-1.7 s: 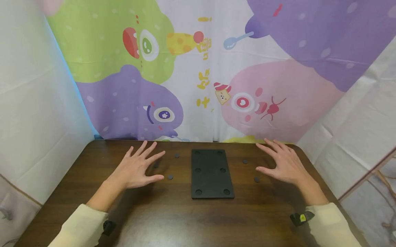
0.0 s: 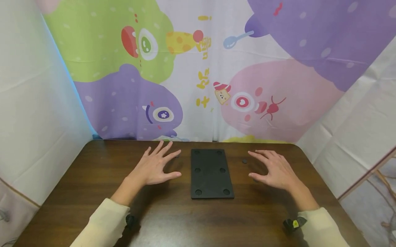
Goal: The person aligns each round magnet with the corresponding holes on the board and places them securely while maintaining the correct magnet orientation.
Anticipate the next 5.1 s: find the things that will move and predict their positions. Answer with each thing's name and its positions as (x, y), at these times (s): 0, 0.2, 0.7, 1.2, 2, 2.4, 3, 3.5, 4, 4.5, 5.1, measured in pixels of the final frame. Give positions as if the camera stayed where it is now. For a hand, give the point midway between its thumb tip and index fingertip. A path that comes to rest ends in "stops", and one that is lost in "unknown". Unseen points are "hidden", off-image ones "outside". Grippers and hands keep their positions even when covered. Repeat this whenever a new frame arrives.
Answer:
left hand: (179, 160) (181, 160) (187, 161) (193, 161) (197, 166) unknown
right hand: (245, 161) (245, 162) (243, 164) (244, 166) (244, 169) (244, 170) (245, 173) (246, 173) (246, 174) stops

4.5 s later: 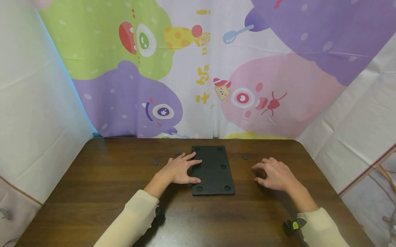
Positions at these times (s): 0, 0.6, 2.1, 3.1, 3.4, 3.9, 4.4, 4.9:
small round dark magnet: (257, 176) (257, 176) (257, 176) (257, 175) (257, 175) (256, 175) (255, 169) (251, 167)
right hand: (249, 172) (248, 173) (249, 175) (251, 175) (251, 175) (251, 174) (249, 168) (246, 165)

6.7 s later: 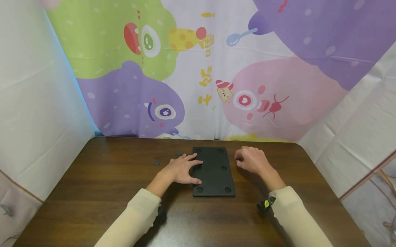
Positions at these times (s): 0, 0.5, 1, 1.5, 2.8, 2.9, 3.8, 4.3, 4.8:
small round dark magnet: (237, 160) (233, 157) (228, 155) (226, 153) (222, 149) stops
right hand: (233, 159) (229, 157) (224, 154) (222, 152) (218, 149) stops

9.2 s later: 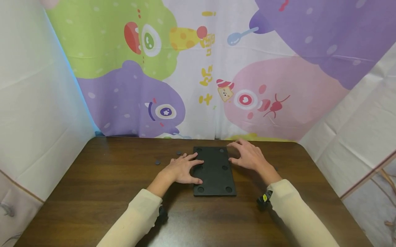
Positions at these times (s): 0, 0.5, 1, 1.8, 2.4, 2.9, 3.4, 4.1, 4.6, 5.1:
right hand: (225, 151) (231, 151) (237, 152) (242, 150) (243, 151) (241, 154) (241, 158) stops

